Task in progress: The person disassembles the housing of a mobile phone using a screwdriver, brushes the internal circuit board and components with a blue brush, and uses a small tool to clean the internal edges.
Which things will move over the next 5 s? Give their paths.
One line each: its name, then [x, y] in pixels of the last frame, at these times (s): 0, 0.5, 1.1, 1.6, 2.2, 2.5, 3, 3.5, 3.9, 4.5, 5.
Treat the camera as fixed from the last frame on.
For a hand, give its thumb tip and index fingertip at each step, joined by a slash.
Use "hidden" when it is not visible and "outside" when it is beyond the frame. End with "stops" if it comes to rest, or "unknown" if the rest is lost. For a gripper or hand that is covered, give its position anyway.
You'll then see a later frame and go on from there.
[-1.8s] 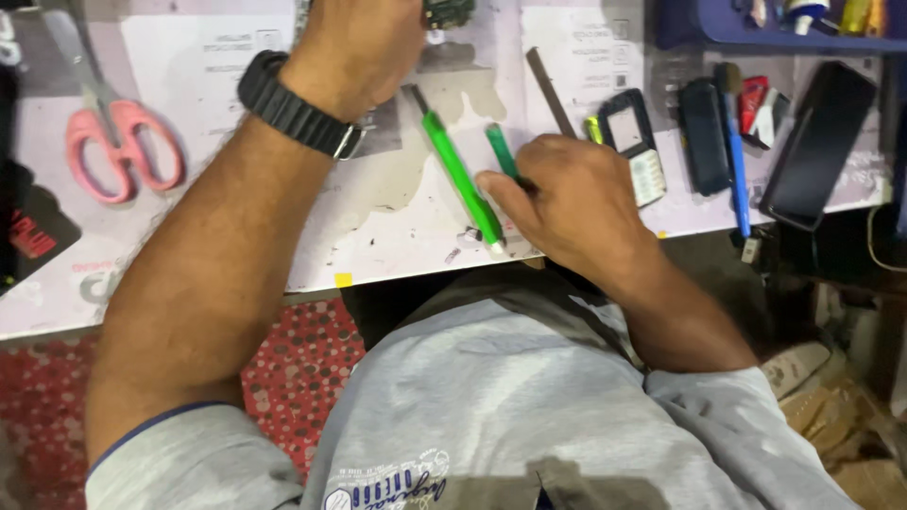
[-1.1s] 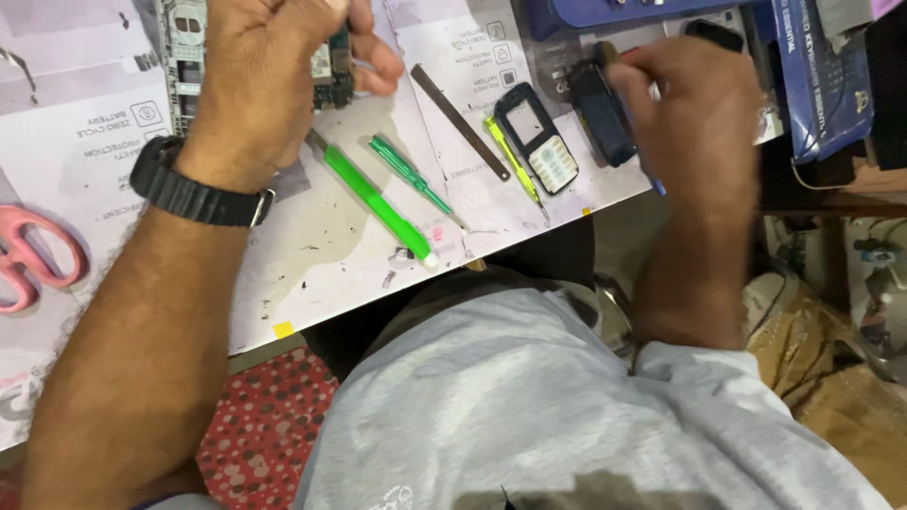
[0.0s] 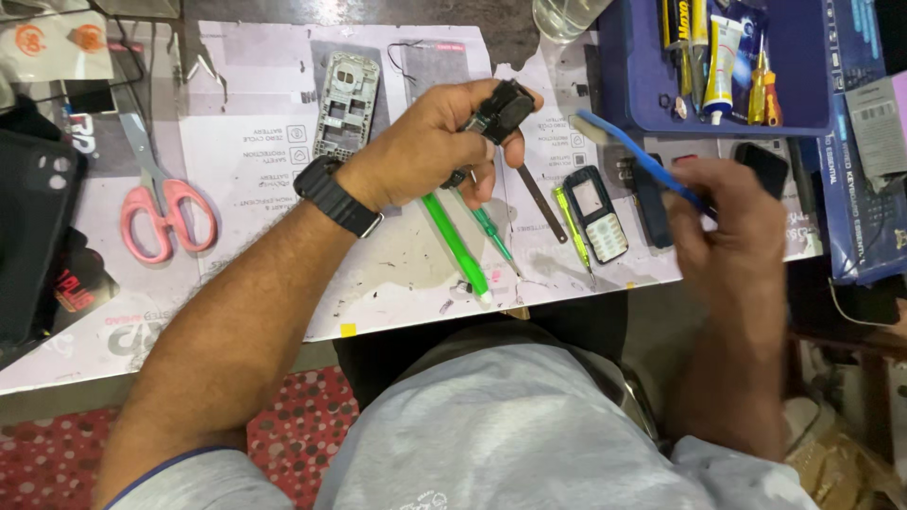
phone circuit board: [489, 127] [491, 121] [487, 118] [485, 118] [492, 116] [488, 119] [483, 120] [480, 123] [474, 123] stops
blue toothbrush: [655, 169] [603, 127] [583, 141] [586, 133] [578, 146] [600, 120] [595, 124] [563, 148] [555, 150] [595, 142] [605, 151]
left hand: [481, 156]/[535, 103] [487, 145]/[519, 129] [485, 140]/[519, 113] [484, 147]/[523, 95] [486, 136]/[519, 108] [488, 134]/[519, 111] [480, 137]/[507, 119] [481, 135]/[507, 115] [483, 131]/[502, 114] [480, 130]/[502, 110] [476, 128]/[499, 98]
right hand: [680, 192]/[687, 180] [622, 148]/[611, 139] [616, 156]/[605, 151] [611, 152]/[599, 145] [618, 160]/[604, 157] [610, 152]/[602, 150] [614, 146]/[607, 137] [597, 167]/[590, 162] [592, 170]/[580, 162] [609, 157]/[601, 148] [637, 159]/[623, 158]

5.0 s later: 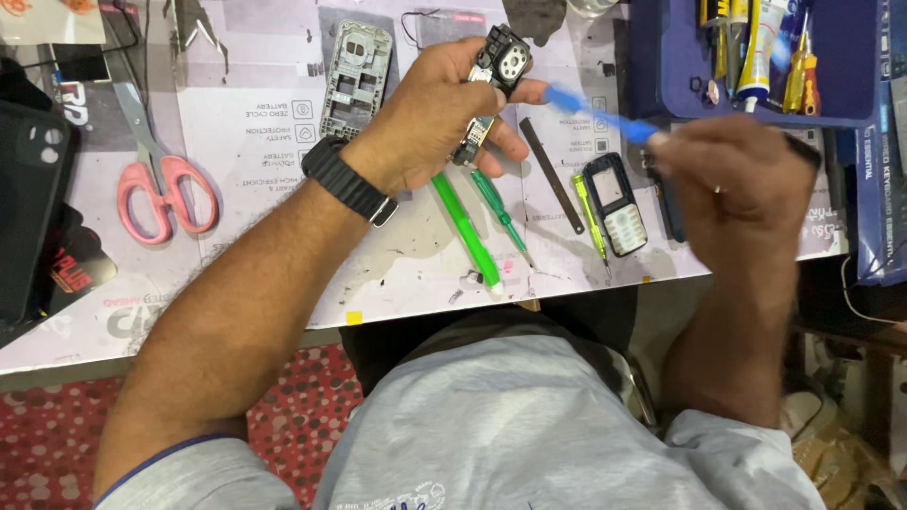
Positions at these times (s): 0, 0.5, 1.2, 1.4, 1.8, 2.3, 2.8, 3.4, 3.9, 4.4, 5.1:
phone circuit board: [490, 93] [489, 96] [492, 105] [493, 107] [491, 107] [492, 107] [492, 111] [510, 109] stops
blue toothbrush: [638, 132] [606, 125] [610, 131] [610, 138] [629, 115] [630, 121] [628, 121] [633, 130] [627, 127] stops
left hand: [498, 100]/[524, 68] [495, 99]/[532, 72] [502, 109]/[543, 84] [502, 112]/[542, 89] [501, 114]/[541, 89] [501, 116]/[544, 89] [500, 119]/[544, 91] [507, 129]/[549, 107] [506, 120]/[543, 103] stops
right hand: [671, 141]/[658, 140] [634, 144]/[630, 136] [639, 149]/[639, 140] [641, 143]/[640, 140] [641, 141]/[640, 132] [651, 140]/[656, 129] [649, 140]/[648, 129] [657, 146]/[663, 138] [658, 152]/[658, 139] [650, 146]/[644, 145] [651, 137]/[649, 144]

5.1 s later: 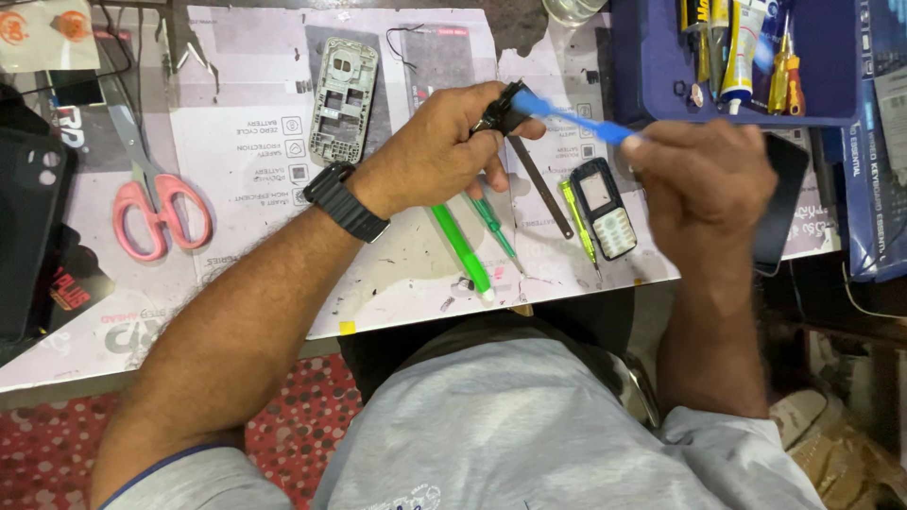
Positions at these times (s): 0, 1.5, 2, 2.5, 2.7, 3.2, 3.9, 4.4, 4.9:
blue toothbrush: [611, 132] [628, 122] [604, 125] [606, 133] [637, 125] [602, 136] [612, 143] [639, 134] [597, 153]
right hand: [635, 146]/[633, 153] [642, 142]/[638, 150] [629, 147]/[631, 147] [637, 157]/[636, 153] [654, 144]/[658, 141] [632, 157]/[628, 155] [639, 155]/[633, 155] [661, 153]/[667, 147] [628, 169]/[626, 167]

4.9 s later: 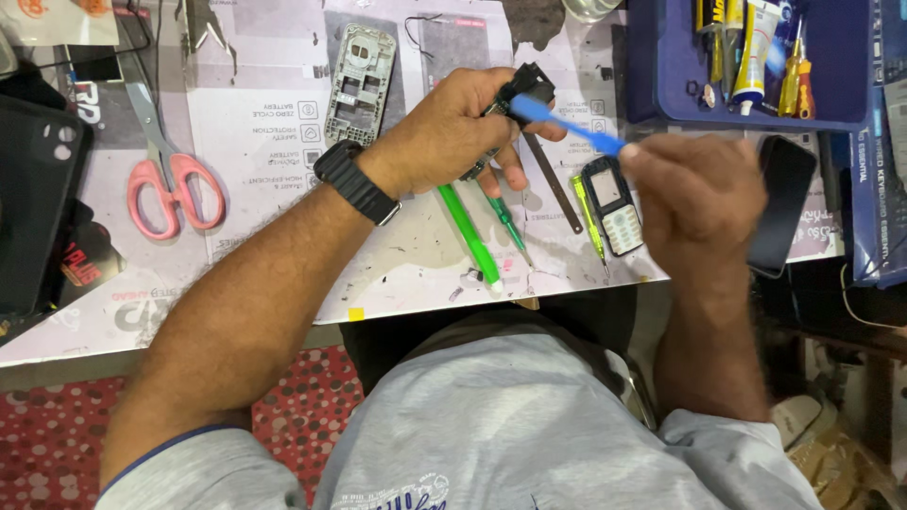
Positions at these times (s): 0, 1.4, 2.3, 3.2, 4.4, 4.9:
phone circuit board: [510, 111] [495, 112] [492, 108] [481, 98] [527, 31] [511, 97]
blue toothbrush: [607, 144] [575, 150] [567, 148] [550, 176] [631, 4] [612, 4]
left hand: [509, 133]/[547, 113] [458, 32]/[545, 87] [457, 33]/[542, 87] [497, 45]/[524, 45] outside/[537, 33] [479, 10]/[562, 101]
right hand: [637, 162]/[636, 160] [597, 168]/[593, 162] [586, 173]/[580, 175] [586, 188]/[580, 184] [573, 75]/[585, 59] [574, 78]/[570, 56]

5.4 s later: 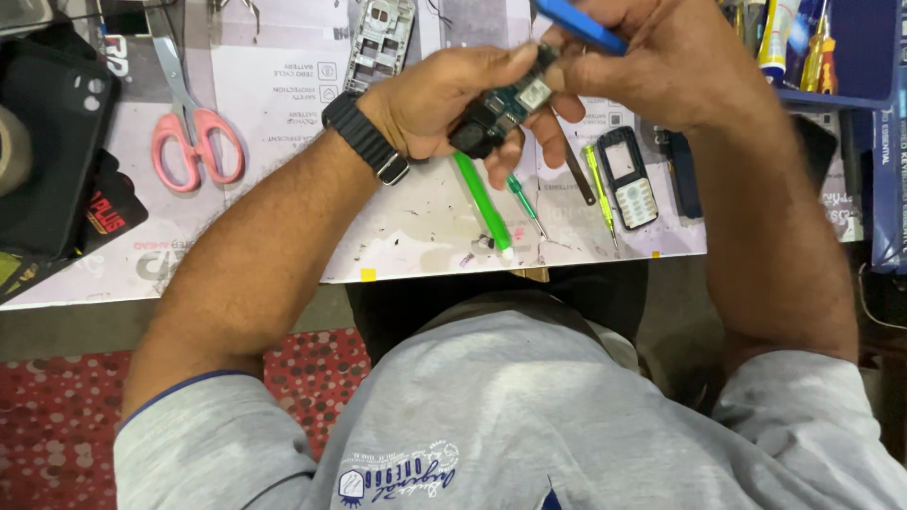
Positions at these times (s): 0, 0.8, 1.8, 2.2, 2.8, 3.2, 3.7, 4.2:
phone circuit board: [506, 102] [513, 88] [503, 77] [506, 74] [500, 70] [500, 66] [499, 84] [500, 86]
blue toothbrush: [575, 21] [563, 142] [557, 136] [539, 160] [565, 150] [556, 152] [552, 184] [568, 157]
left hand: [517, 36]/[566, 103] [494, 6]/[556, 98] outside/[551, 77] outside/[549, 77] outside/[551, 68] outside/[551, 69] [503, 12]/[547, 81] [503, 13]/[546, 91]
right hand: [562, 69]/[556, 49] [588, 156]/[574, 146] [582, 161]/[567, 145] [578, 163]/[564, 156] [579, 176]/[578, 146] [569, 190]/[570, 159] [567, 220]/[566, 184] [579, 196]/[588, 165]

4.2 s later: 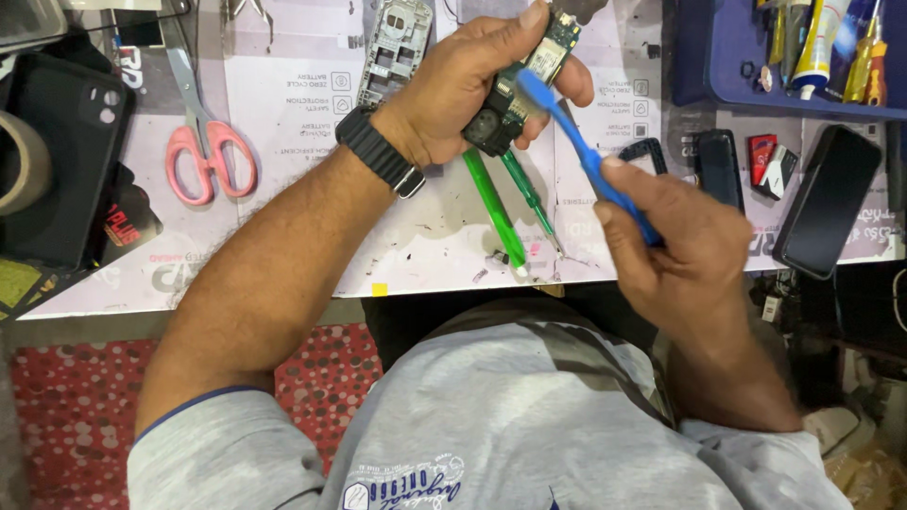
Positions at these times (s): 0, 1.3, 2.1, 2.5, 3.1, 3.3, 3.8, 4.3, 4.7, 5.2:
phone circuit board: [523, 82] [518, 91] [524, 89] [528, 95] [536, 91] [541, 92] [546, 87] [545, 80] [535, 69] [539, 74]
blue toothbrush: [592, 162] [559, 208] [597, 168] [618, 152] [637, 139] [729, 119] [706, 119] [671, 137] [625, 127] [641, 104]
left hand: [529, 3]/[572, 88] [536, 12]/[561, 83] outside/[563, 113] outside/[568, 119] [560, 117]/[586, 107] [562, 119]/[590, 108] [563, 108]/[595, 88] [579, 91]/[591, 85] [576, 74]/[583, 83] [575, 75]/[587, 80]
right hand: [602, 203]/[615, 171] [585, 226]/[582, 213] [634, 182]/[634, 168] [635, 180]/[642, 161] [668, 166]/[683, 143] [730, 157]/[757, 131] [713, 164]/[735, 136] [680, 173]/[700, 136] [648, 170]/[649, 139] [654, 156]/[659, 120]

